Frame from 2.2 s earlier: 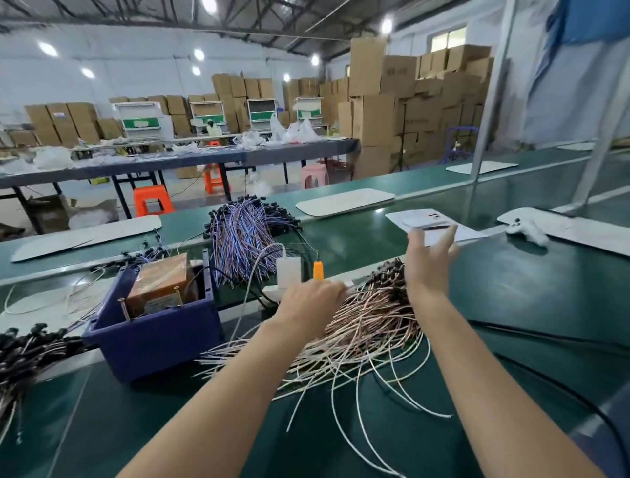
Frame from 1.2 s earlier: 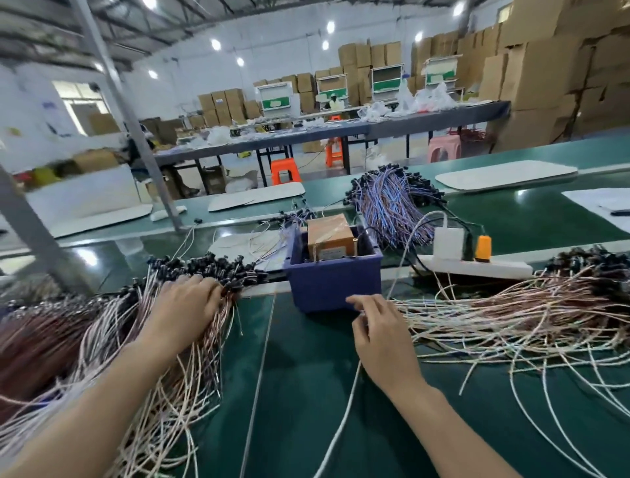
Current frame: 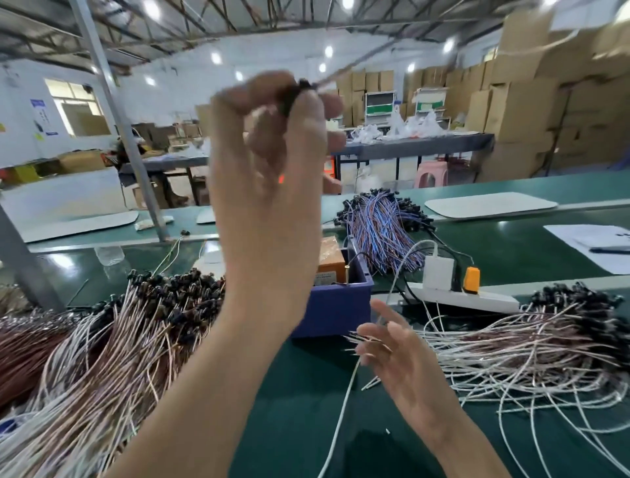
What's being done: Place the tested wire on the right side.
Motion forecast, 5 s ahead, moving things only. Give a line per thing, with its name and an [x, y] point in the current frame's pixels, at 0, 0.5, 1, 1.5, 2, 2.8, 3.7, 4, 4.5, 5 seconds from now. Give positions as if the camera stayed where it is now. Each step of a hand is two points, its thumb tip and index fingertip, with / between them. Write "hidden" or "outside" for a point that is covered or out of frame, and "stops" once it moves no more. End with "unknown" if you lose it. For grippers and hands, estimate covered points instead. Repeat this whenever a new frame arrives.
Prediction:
white and brown wire with black connector: hidden [398, 337] [384, 315] [367, 354] [346, 346] [338, 360] [335, 372] [351, 393] [355, 400] [347, 373]
right hand: [387, 327]/[366, 307] [399, 328]/[385, 318] [383, 329]/[366, 332] [433, 314]/[390, 313] [411, 318]/[351, 322] [381, 320]/[332, 349] [379, 327]/[351, 337] [380, 326]/[359, 325] [367, 333]/[348, 351] [394, 326]/[380, 327]

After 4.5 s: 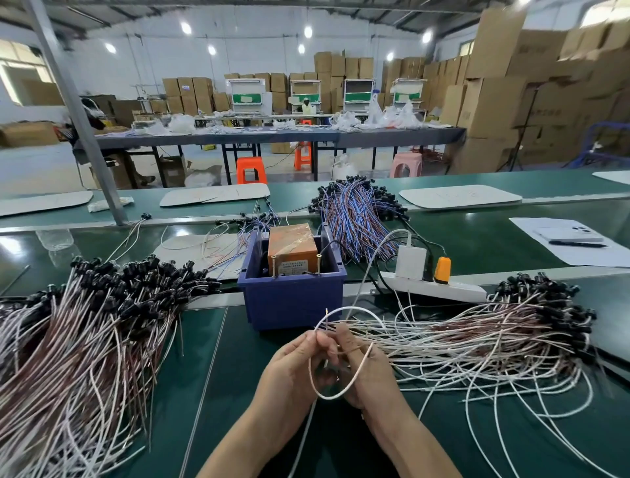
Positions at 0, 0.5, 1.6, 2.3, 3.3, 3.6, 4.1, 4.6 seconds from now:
white and brown wire with black connector: [323, 396] [315, 368] [266, 338] [265, 342] [264, 342] [264, 343] [266, 347] [272, 375]
left hand: [320, 334]/[332, 348] [296, 326]/[311, 316] [204, 296]/[215, 305] [206, 296]/[216, 307] [205, 295]/[215, 306] [204, 296]/[215, 307] [202, 299]/[215, 307] [210, 318]/[211, 319]
right hand: [337, 326]/[318, 344] [366, 317]/[352, 318] [335, 287]/[330, 289] [329, 288]/[326, 295] [329, 288]/[326, 296] [330, 287]/[325, 296] [327, 296]/[323, 303] [332, 327]/[328, 317]

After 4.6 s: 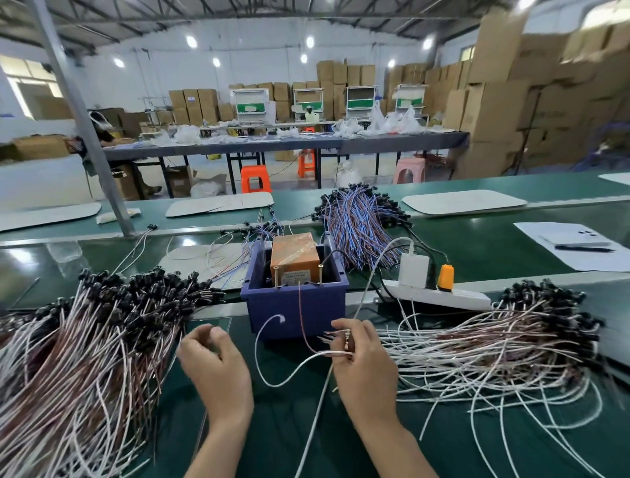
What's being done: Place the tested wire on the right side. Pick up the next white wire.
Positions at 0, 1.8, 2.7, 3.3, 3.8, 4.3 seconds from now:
white and brown wire with black connector: hidden hidden hidden [120, 290] [337, 279] [365, 290]
left hand: [214, 329]/[215, 330] [443, 338]/[457, 313] [142, 307]/[132, 303] [119, 142]/[115, 138] [291, 286]/[288, 285] [380, 329]/[366, 289]
right hand: [334, 336]/[331, 327] [457, 330]/[482, 304] [295, 354]/[281, 334] [304, 348]/[290, 332] [318, 321]/[313, 303] [323, 347]/[321, 341]

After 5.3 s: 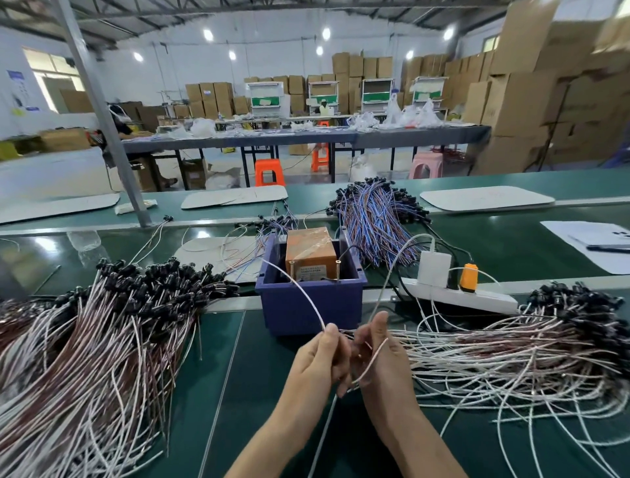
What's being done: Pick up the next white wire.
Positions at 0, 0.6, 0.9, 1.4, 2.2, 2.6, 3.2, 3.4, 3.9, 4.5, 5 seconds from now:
white and brown wire with black connector: [349, 382] [340, 400] [324, 364] [313, 387] [322, 385] [327, 387] [292, 381] [304, 383] [311, 378] stops
left hand: [336, 327]/[348, 363] [336, 334]/[332, 375] [286, 321]/[303, 335] [314, 330]/[318, 321] [316, 331]/[317, 334] [314, 335]/[320, 334] [226, 311]/[227, 340] [252, 314]/[278, 319] [272, 307]/[282, 296] [275, 307]/[286, 299] [279, 308]/[288, 301]
right hand: [376, 308]/[353, 339] [337, 324]/[307, 334] [356, 327]/[342, 309] [302, 351]/[304, 342] [311, 346]/[308, 352] [315, 353]/[319, 359] [346, 324]/[342, 335] [368, 314]/[360, 322] [359, 301]/[355, 311] [352, 301]/[348, 310] [350, 300]/[346, 307]

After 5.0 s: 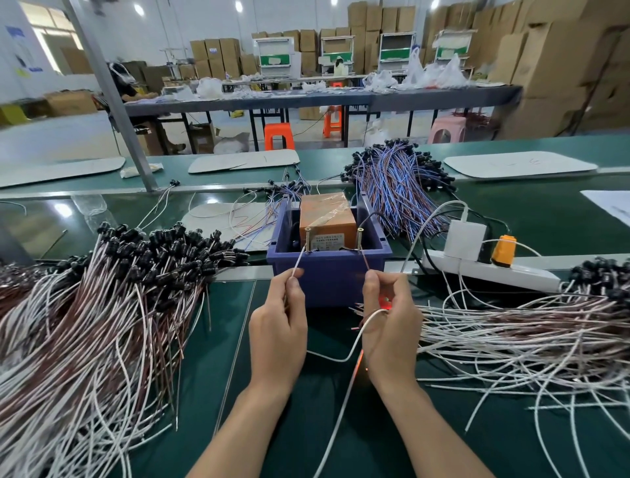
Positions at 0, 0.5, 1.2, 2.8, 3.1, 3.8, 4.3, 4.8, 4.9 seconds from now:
white and brown wire with black connector: [331, 359] [331, 359] [324, 370] hidden hidden hidden hidden hidden hidden
left hand: [292, 280]/[303, 272] [291, 282]/[303, 274] [252, 284]/[261, 265] unknown

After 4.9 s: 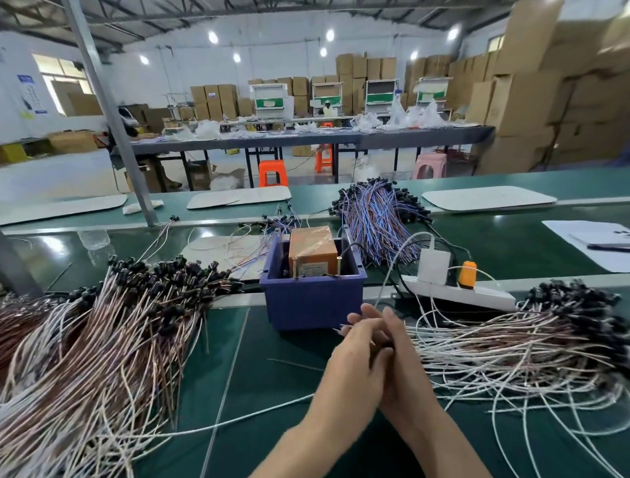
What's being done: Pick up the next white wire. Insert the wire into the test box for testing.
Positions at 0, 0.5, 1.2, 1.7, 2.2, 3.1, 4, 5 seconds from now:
white and brown wire with black connector: [281, 405] [302, 376] [326, 373] [318, 371] [318, 382] [302, 392] [302, 381] [300, 381]
left hand: [386, 347]/[397, 328] [366, 345]/[377, 331] [296, 329]/[322, 315] [298, 332]/[321, 323] [288, 311]/[274, 277] [247, 309]/[252, 307] [276, 292]/[275, 298] [281, 293]/[279, 299]
right hand: [386, 309]/[358, 307] [423, 305]/[409, 296] [347, 329]/[336, 331] [309, 378]/[308, 359] [327, 348]/[326, 350] [367, 321]/[365, 306] [354, 291]/[354, 289] [345, 289]/[346, 290]

